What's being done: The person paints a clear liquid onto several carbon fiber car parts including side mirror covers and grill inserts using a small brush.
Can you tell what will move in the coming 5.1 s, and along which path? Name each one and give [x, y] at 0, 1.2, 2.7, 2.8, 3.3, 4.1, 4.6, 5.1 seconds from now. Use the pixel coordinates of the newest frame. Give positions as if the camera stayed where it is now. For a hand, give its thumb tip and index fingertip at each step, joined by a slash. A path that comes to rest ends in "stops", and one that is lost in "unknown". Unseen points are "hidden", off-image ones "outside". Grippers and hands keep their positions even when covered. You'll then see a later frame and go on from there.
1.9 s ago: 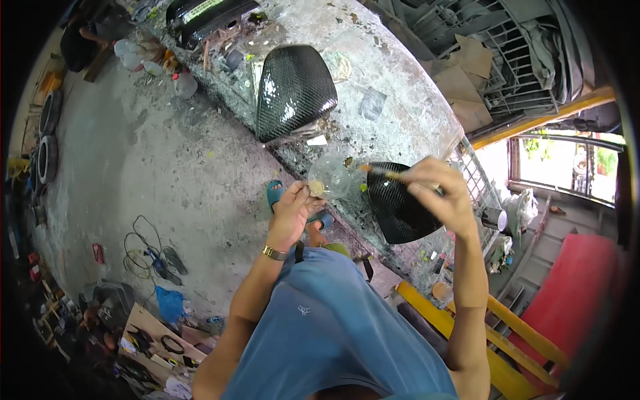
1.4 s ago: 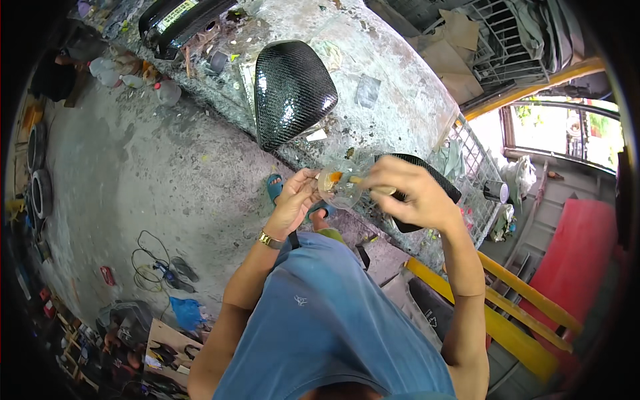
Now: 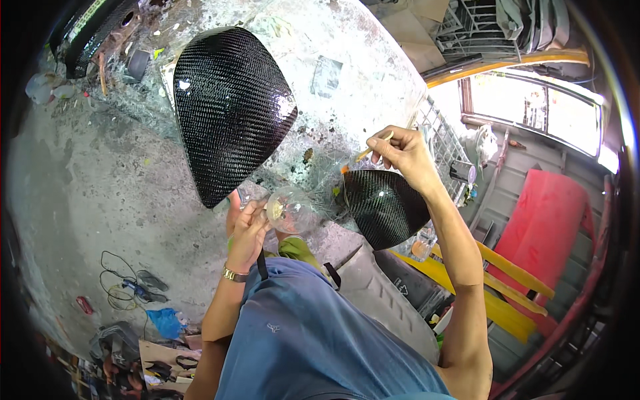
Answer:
small paintbrush with orange bristles: [367, 151] [427, 174] [378, 278] [371, 275] [323, 256] [268, 140] [267, 136] [269, 146]
clear plastic cup: [287, 211] [282, 203] [275, 243] [262, 251] [194, 272] [127, 239] [133, 238] [137, 235]
left hand: [262, 211]/[266, 198] [258, 207]/[263, 197] [261, 258]/[271, 250] [249, 266]/[258, 256] [187, 288]/[194, 275] [120, 255]/[129, 242] [126, 254]/[135, 242] [130, 250]/[141, 238]
right hand: [373, 141]/[372, 148] [445, 179]/[438, 174] [384, 269]/[386, 263] [380, 264]/[383, 257] [332, 259]/[329, 251] [290, 156]/[280, 145] [286, 151]/[277, 141] [288, 162]/[281, 153]

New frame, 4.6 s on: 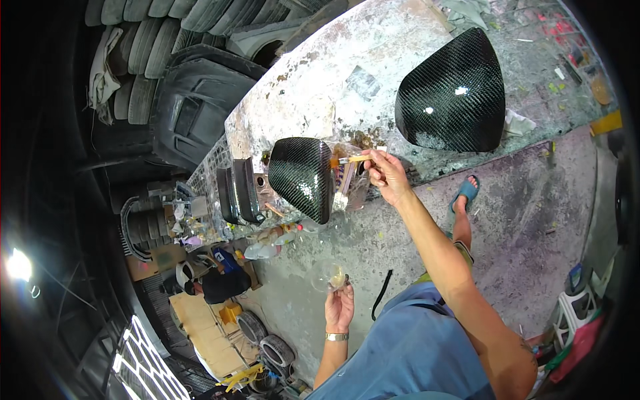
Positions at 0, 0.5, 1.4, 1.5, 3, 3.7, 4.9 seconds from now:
small paintbrush with orange bristles: [354, 159] [363, 162] [367, 164] [356, 167] [360, 171] [359, 183] [341, 242]
right hand: [376, 153]/[366, 154] [388, 156]/[378, 156] [372, 167]/[367, 159] [366, 177]/[363, 165] [372, 168]/[364, 166] [369, 182]/[361, 180] [351, 249]/[346, 236]

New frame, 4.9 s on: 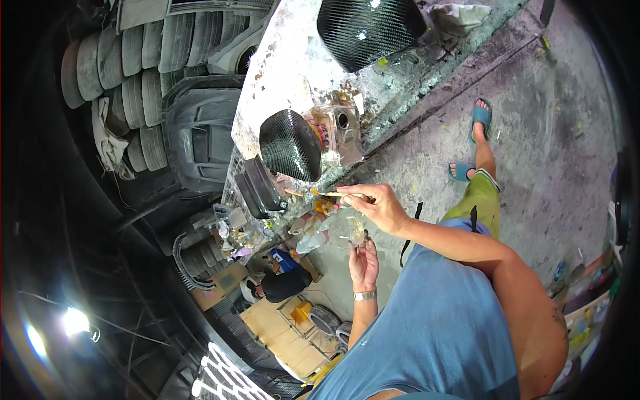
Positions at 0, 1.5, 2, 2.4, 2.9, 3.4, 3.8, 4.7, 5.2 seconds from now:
small paintbrush with orange bristles: [338, 194] [287, 90] [285, 155] [258, 167] [250, 195] [266, 220] [272, 230] [270, 222] [261, 212]
clear plastic cup: [353, 230] [346, 219] [315, 197] [307, 197] [305, 187] [307, 208] [310, 234] [311, 224] [320, 222]
left hand: [349, 246]/[357, 237] [348, 235]/[348, 224] [315, 208]/[317, 199] [307, 209]/[309, 202] [303, 199]/[307, 193] [306, 221]/[310, 215] [309, 242]/[314, 235] [308, 231]/[311, 223] [318, 230]/[320, 224]
right hand: [349, 197]/[341, 187] [282, 82]/[289, 82] [281, 151]/[284, 145] [255, 167]/[257, 161] [247, 194]/[245, 191] [269, 221]/[260, 217] [275, 232]/[269, 228] [269, 227]/[265, 224] [262, 220]/[258, 217]

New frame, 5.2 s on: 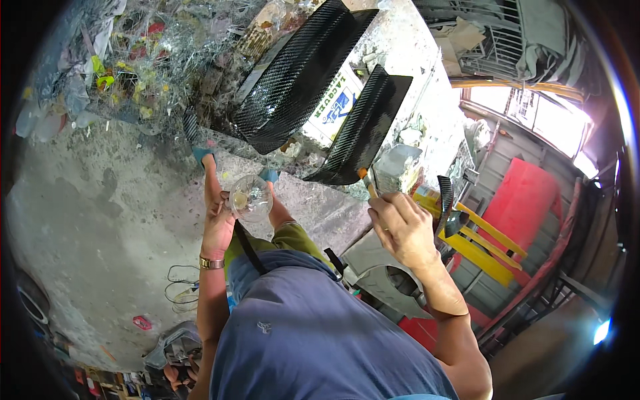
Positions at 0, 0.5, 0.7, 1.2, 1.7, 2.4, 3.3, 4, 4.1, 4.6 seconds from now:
small paintbrush with orange bristles: [372, 191] [355, 210] [357, 189] [349, 183] [377, 180] [370, 147] [382, 111] [400, 85] [400, 81] [412, 63]
clear plastic cup: [249, 198] [247, 198] [245, 200] [246, 201] [252, 201] [266, 210] [260, 205] [248, 198] [247, 198] [242, 197]
left hand: [223, 204]/[229, 192] [226, 203]/[226, 194] [223, 204]/[225, 196] [223, 208]/[226, 199] [231, 209]/[233, 201] [246, 217]/[248, 210] [239, 209]/[241, 203] [232, 205]/[232, 194] [231, 206]/[232, 192] [227, 206]/[228, 190]
right hand: [377, 217]/[378, 205] [364, 228]/[362, 218] [367, 204]/[366, 193] [358, 188]/[349, 180] [394, 185]/[385, 178] [368, 127]/[383, 140] [380, 94]/[388, 97] [398, 64]/[406, 71] [400, 61]/[407, 68] [410, 43]/[417, 50]

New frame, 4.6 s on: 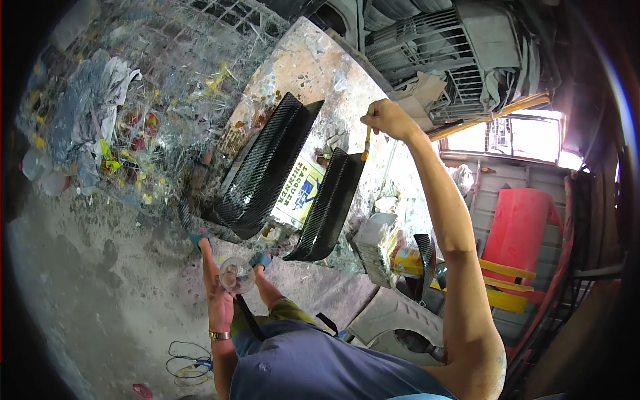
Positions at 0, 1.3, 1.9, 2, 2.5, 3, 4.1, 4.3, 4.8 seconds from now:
small paintbrush with orange bristles: [368, 137] [351, 159] [384, 142] [372, 181] [352, 246] [361, 260] [347, 169] [354, 149] [365, 131]
clear plastic cup: [235, 276] [228, 274] [234, 282] [243, 283] [288, 268] [293, 270] [275, 287] [274, 287] [268, 285]
left hand: [222, 284]/[222, 270] [217, 281]/[219, 269] [216, 285]/[219, 272] [224, 284]/[227, 269] [262, 276]/[269, 269] [264, 278]/[271, 268] [256, 286]/[260, 279] [254, 287]/[259, 279] [248, 286]/[251, 277]
right hand: [363, 119]/[371, 124] [351, 149]/[357, 153] [397, 135]/[393, 142] [400, 166]/[394, 173] [370, 236]/[363, 236] [380, 257]/[376, 256] [341, 153]/[353, 155] [349, 133]/[358, 135] [363, 124]/[370, 130]

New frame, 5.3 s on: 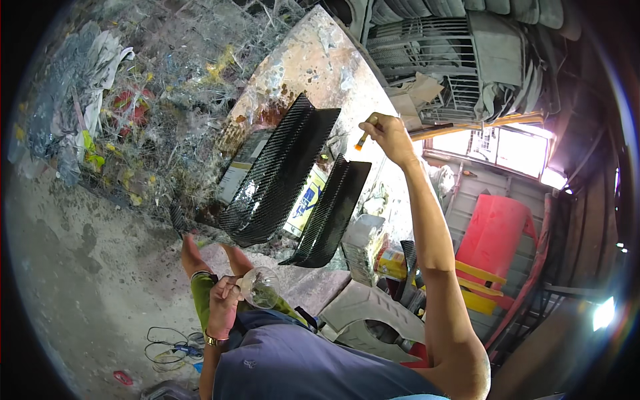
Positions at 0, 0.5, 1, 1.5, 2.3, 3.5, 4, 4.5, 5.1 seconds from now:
small paintbrush with orange bristles: [365, 134] [354, 139] [388, 196] [339, 289] [358, 157] [301, 285] [302, 279] [325, 288] [329, 294]
clear plastic cup: [257, 287] [258, 283] [266, 275] [300, 269] [281, 283] [271, 271] [276, 274] [269, 281] [241, 295]
left hand: [238, 288]/[241, 277] [237, 285]/[240, 274] [257, 280]/[256, 268] [274, 277]/[275, 270] [264, 288]/[262, 271] [253, 275]/[255, 271] [259, 280]/[263, 278] [256, 294]/[258, 290] [238, 310]/[236, 299]
right hand: [363, 127]/[371, 132] [351, 128]/[359, 133] [409, 197]/[402, 194] [339, 293]/[333, 284] [360, 157]/[362, 155] [309, 304]/[301, 296] [315, 294]/[308, 290] [332, 293]/[329, 287] [328, 297]/[326, 289]

